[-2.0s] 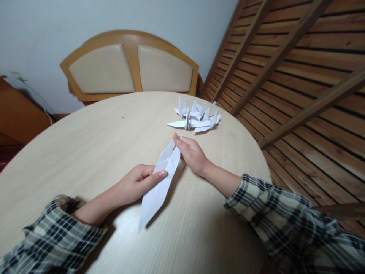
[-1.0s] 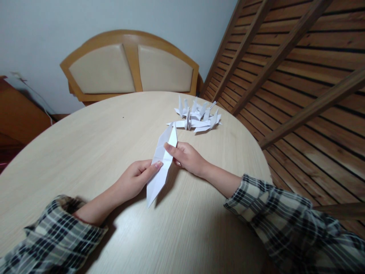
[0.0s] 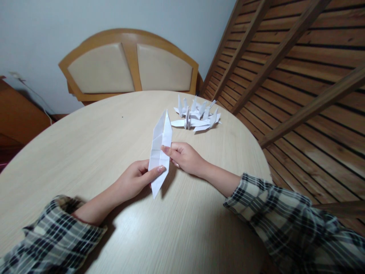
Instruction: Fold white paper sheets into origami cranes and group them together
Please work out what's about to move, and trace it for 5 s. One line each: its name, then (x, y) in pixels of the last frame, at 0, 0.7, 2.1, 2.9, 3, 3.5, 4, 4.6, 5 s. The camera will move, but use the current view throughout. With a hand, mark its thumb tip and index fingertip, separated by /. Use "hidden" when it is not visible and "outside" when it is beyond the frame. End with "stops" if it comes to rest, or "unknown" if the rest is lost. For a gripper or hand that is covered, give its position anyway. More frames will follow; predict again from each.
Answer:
partly folded white paper crane: (160, 153) (160, 149) (151, 156) (154, 158) (154, 158) (156, 158) stops
left hand: (168, 169)/(156, 182) (160, 158)/(156, 175) (149, 149)/(148, 159) (151, 151)/(150, 163) (151, 151)/(149, 163) (151, 153)/(152, 162) (151, 154)/(153, 163) stops
right hand: (160, 145)/(172, 160) (157, 153)/(167, 165) (161, 152)/(164, 148) (164, 153)/(158, 155) (164, 153)/(158, 156) (163, 152)/(160, 154) (160, 152)/(162, 153) stops

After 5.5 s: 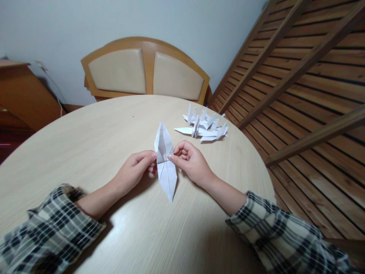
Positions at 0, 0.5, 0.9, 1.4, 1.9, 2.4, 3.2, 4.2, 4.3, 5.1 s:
partly folded white paper crane: (165, 161) (163, 163) (162, 164) (163, 162) (164, 164) (165, 169) (165, 181) (164, 193) (164, 193) (167, 182)
left hand: (159, 155)/(156, 168) (164, 160)/(160, 169) (162, 158)/(157, 169) (162, 157)/(157, 169) (163, 158)/(159, 170) (166, 161)/(159, 173) (169, 171)/(168, 186) (169, 170)/(162, 186) (169, 170)/(163, 187) (172, 177)/(159, 189)
right hand: (166, 157)/(175, 154) (165, 158)/(175, 156) (163, 161)/(175, 157) (166, 153)/(171, 154) (160, 160)/(172, 168) (161, 163)/(165, 171) (163, 163)/(170, 176) (162, 167)/(167, 177) (162, 167)/(169, 178) (174, 148)/(177, 166)

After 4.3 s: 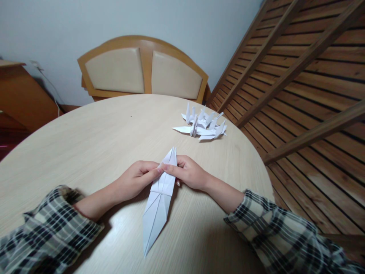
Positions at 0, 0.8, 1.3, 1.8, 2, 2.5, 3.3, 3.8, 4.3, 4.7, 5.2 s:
partly folded white paper crane: (161, 193) (165, 182) (165, 183) (163, 185) (164, 182) (162, 169) (163, 162) (165, 165) (161, 165) (161, 164) (159, 167)
left hand: (166, 170)/(161, 187) (170, 177)/(157, 189) (169, 178)/(156, 190) (170, 180)/(154, 189) (170, 176)/(156, 187) (165, 160)/(159, 173) (161, 155)/(156, 160) (162, 158)/(163, 164) (163, 158)/(163, 161) (164, 157)/(163, 161) (164, 157)/(162, 158)
right hand: (159, 167)/(167, 178) (171, 148)/(175, 166) (174, 146)/(177, 164) (178, 140)/(183, 159) (177, 139)/(181, 157) (166, 151)/(175, 170) (161, 158)/(172, 170) (157, 164)/(169, 161) (165, 159)/(155, 160) (170, 159)/(156, 155) (167, 164)/(161, 162)

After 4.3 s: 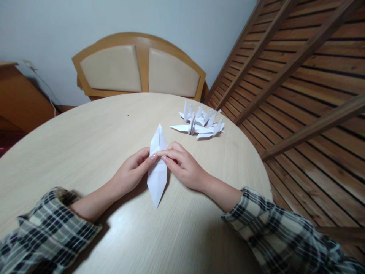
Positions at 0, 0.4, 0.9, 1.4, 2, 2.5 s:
partly folded white paper crane: (158, 164) (158, 163) (156, 166) (154, 150) (155, 148) (155, 147)
right hand: (162, 158)/(152, 159) (167, 157)/(153, 154) (164, 163)/(158, 161) (163, 159)/(163, 160) (161, 155)/(166, 157) (162, 155)/(170, 155)

